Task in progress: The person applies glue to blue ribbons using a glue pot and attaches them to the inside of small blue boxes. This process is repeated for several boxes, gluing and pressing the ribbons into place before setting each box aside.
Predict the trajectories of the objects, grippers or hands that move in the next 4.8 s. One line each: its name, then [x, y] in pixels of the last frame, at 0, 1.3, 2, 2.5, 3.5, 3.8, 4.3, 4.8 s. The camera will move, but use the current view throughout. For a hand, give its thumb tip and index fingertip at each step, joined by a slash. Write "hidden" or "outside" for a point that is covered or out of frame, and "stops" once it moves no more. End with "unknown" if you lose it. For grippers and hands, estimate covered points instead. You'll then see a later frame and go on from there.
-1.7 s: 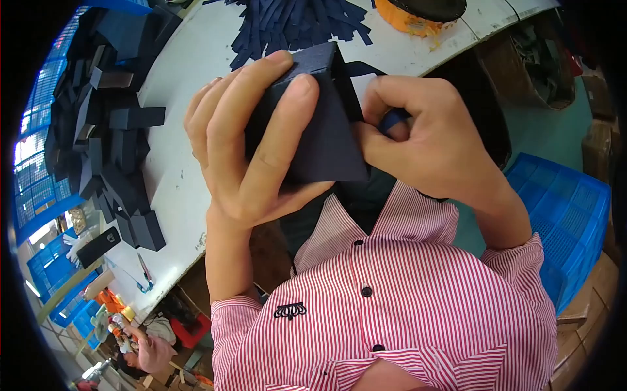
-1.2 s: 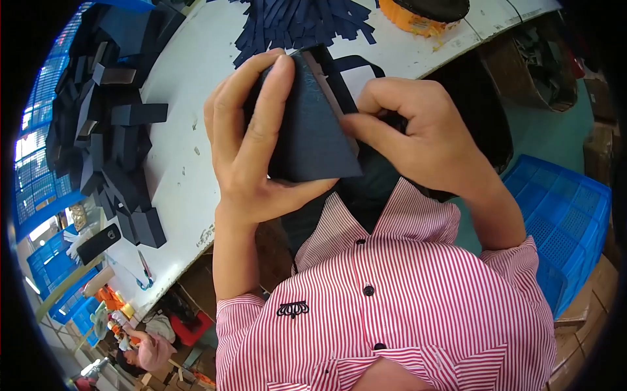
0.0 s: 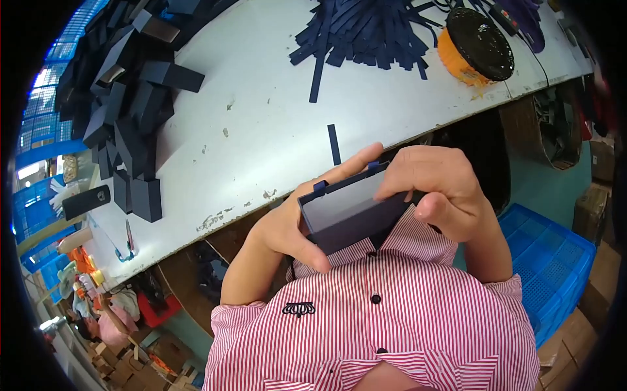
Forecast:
small navy box: [351, 210] [355, 162] [347, 161] [340, 156] [339, 152] [338, 145] [311, 110] [353, 148]
navy ribbon: [321, 186] [331, 169] [328, 168] [320, 164] [329, 163] [333, 161] [301, 118] [346, 156]
navy ribbon: hidden [361, 78] [352, 74] [354, 81] [349, 75] [347, 67] [335, 65] [353, 73]
navy ribbon: hidden [317, 90] [313, 85] [313, 84] [301, 79] [298, 76] [298, 54] [307, 78]
left hand: [320, 285]/[366, 152] [360, 231]/[371, 99] [350, 220]/[362, 99] [345, 214]/[360, 92] [338, 193]/[348, 91] [336, 185]/[350, 85] [327, 159]/[308, 61] [355, 194]/[365, 85]
right hand: [401, 211]/[391, 199] [366, 65]/[353, 60] [351, 79]/[354, 74] [367, 62]/[353, 69] [347, 82]/[347, 76] [345, 78]/[347, 73] [367, 58]/[362, 42] [371, 70]/[361, 43]

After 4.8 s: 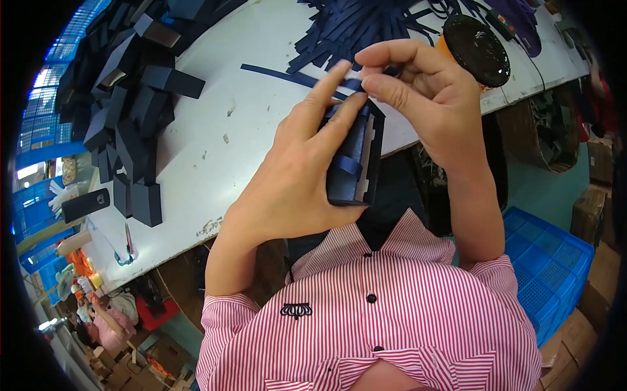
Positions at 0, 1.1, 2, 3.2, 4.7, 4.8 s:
small navy box: [353, 156] [348, 147] [396, 136] [397, 139] [385, 145] [384, 146]
navy ribbon: [346, 164] [330, 159] [381, 154] [389, 174] [386, 179] [385, 180]
navy ribbon: [353, 84] [502, 168] [499, 105] [465, 129] [424, 118] [424, 119]
left hand: [354, 201]/[364, 95] [351, 191]/[355, 85] [401, 178]/[399, 77] [409, 170]/[400, 75] [384, 165]/[415, 106] [383, 165]/[412, 106]
right hand: [370, 81]/[361, 55] [549, 142]/[533, 141] [505, 86]/[496, 94] [468, 134]/[461, 129] [403, 120]/[422, 131] [401, 123]/[417, 134]

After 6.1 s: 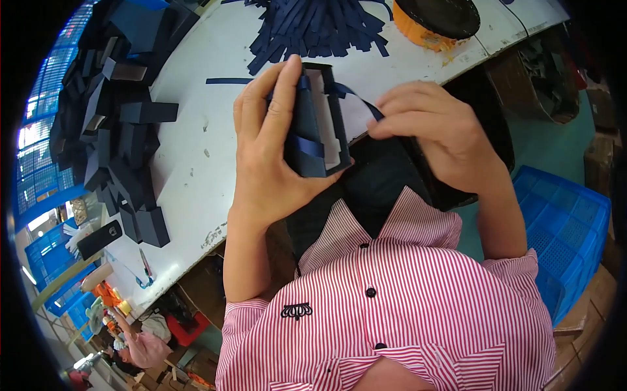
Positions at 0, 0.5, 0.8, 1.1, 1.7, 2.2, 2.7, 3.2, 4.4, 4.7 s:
small navy box: [313, 122] [314, 110] [359, 115] [391, 117] [394, 107] [386, 103] [370, 93] [323, 92] [316, 106] [311, 107]
navy ribbon: [308, 147] [303, 132] [350, 140] [388, 144] [391, 133] [382, 128] [364, 125] [326, 139] [340, 146] [321, 145]
navy ribbon: [372, 109] [453, 109] [459, 104] [441, 98] [440, 94] [446, 91] [448, 93] [396, 78] [383, 114] [366, 84]
left hand: [340, 156]/[297, 60] [337, 148]/[300, 53] [367, 152]/[355, 55] [391, 152]/[401, 63] [387, 139]/[400, 56] [392, 139]/[389, 47] [381, 123]/[359, 32] [352, 104]/[288, 14] [332, 117]/[326, 59] [329, 117]/[288, 48]
right hand: [414, 132]/[387, 129] [546, 167]/[522, 159] [518, 67]/[495, 81] [479, 46]/[466, 56] [462, 32]/[455, 48] [468, 38]/[463, 53] [467, 73]/[457, 80] [386, 119]/[387, 114] [353, 122]/[365, 119] [352, 123]/[354, 122]

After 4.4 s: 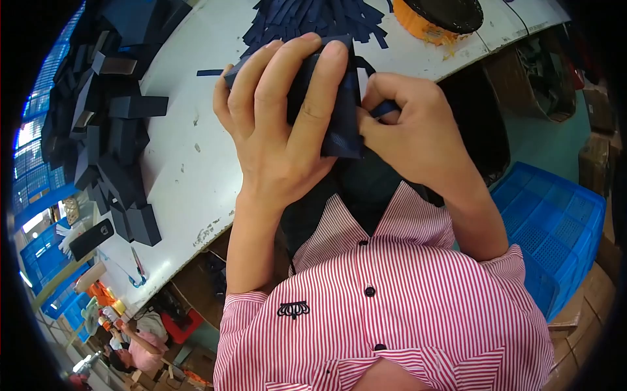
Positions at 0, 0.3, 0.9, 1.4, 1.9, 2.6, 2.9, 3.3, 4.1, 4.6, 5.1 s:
small navy box: [313, 98] [308, 99] [257, 121] [199, 302] hidden hidden hidden hidden hidden hidden hidden
small navy box: [138, 107] [138, 107] [138, 107] [138, 107] [138, 107] [140, 116] [141, 121] [176, 122] [297, 103] [341, 94] [341, 93]
navy ribbon: [339, 141] [318, 139] [258, 155] hidden hidden hidden hidden hidden hidden hidden hidden
navy ribbon: [384, 108] [367, 75] [348, 97] hidden hidden hidden hidden hidden hidden hidden hidden
navy ribbon: [214, 72] [214, 72] [214, 72] [240, 83] [211, 170] [203, 152] [347, 60] [403, 95] [466, 91] [494, 33] [482, 24]
left hand: [329, 110]/[327, 47] [327, 110]/[285, 34] [303, 139]/[211, 76] [212, 292]/[174, 299] [276, 173]/[248, 125] [162, 97]/[133, 73] [151, 125]/[136, 106] [191, 153]/[156, 133] [310, 146]/[274, 50] [354, 129]/[335, 49] unknown
right hand: [352, 115]/[364, 112] [352, 116]/[353, 115] [400, 83]/[380, 69] [321, 94]/[328, 84] [292, 158]/[300, 154] [369, 26]/[332, 77] [440, 57]/[418, 92] [436, 92]/[418, 91] [460, 82]/[452, 92] [489, 36]/[482, 49] [478, 28]/[470, 40]

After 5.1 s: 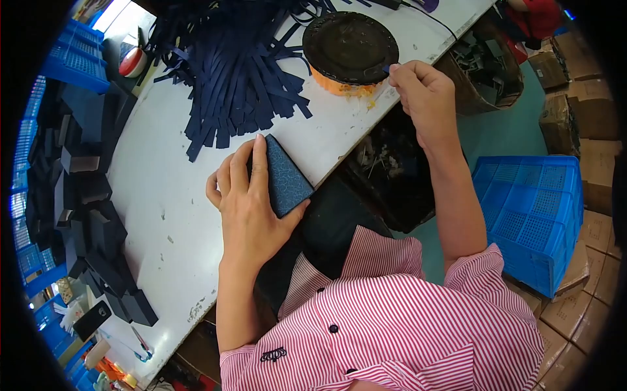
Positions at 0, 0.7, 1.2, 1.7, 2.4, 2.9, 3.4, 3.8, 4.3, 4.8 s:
small navy box: [276, 177] [276, 176] [285, 196] [276, 210] [278, 209] [286, 209] [286, 209] [272, 213] [263, 215] [249, 201]
navy ribbon: [390, 72] [395, 80] [358, 163] [347, 157] [330, 141] [322, 139] [320, 143] [311, 179] [299, 170] [363, 196]
right hand: [393, 69]/[388, 82] [394, 76]/[394, 91] [357, 157]/[354, 154] [301, 172]/[305, 163] [295, 165]/[308, 163] [300, 164]/[315, 162] [290, 155]/[316, 161] [341, 146]/[315, 141] [334, 181]/[304, 186] [472, 238]/[447, 248]

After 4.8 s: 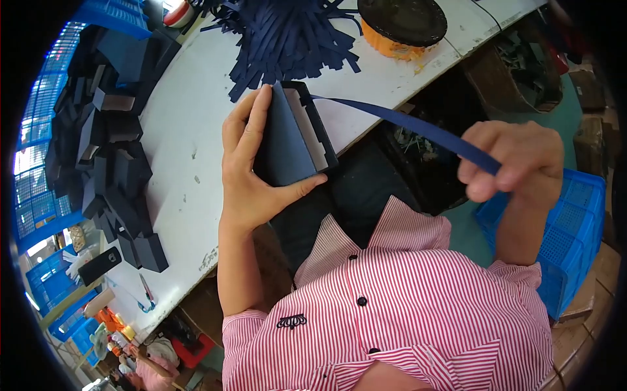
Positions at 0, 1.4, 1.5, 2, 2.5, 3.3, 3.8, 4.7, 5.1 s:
small navy box: [292, 134] [364, 120] [363, 119] [360, 118] [350, 113] [288, 141] [290, 143] [288, 143] [237, 178]
navy ribbon: [416, 125] [421, 98] [420, 97] [431, 96] [427, 101] [359, 103] [374, 131] [358, 138] [321, 132]
left hand: [322, 180]/[271, 88] [372, 164]/[365, 73] [378, 165]/[359, 74] [374, 162]/[355, 72] [369, 153]/[338, 64] [321, 171]/[253, 85] [320, 172]/[260, 91] [318, 170]/[258, 96] [281, 202]/[189, 150]
right hand: [517, 183]/[495, 188] [439, 42]/[432, 56] [436, 43]/[431, 58] [442, 44]/[437, 62] [440, 73]/[435, 84] [352, 150]/[354, 143] [350, 149]/[357, 145] [325, 143]/[338, 139] [384, 121]/[359, 119]

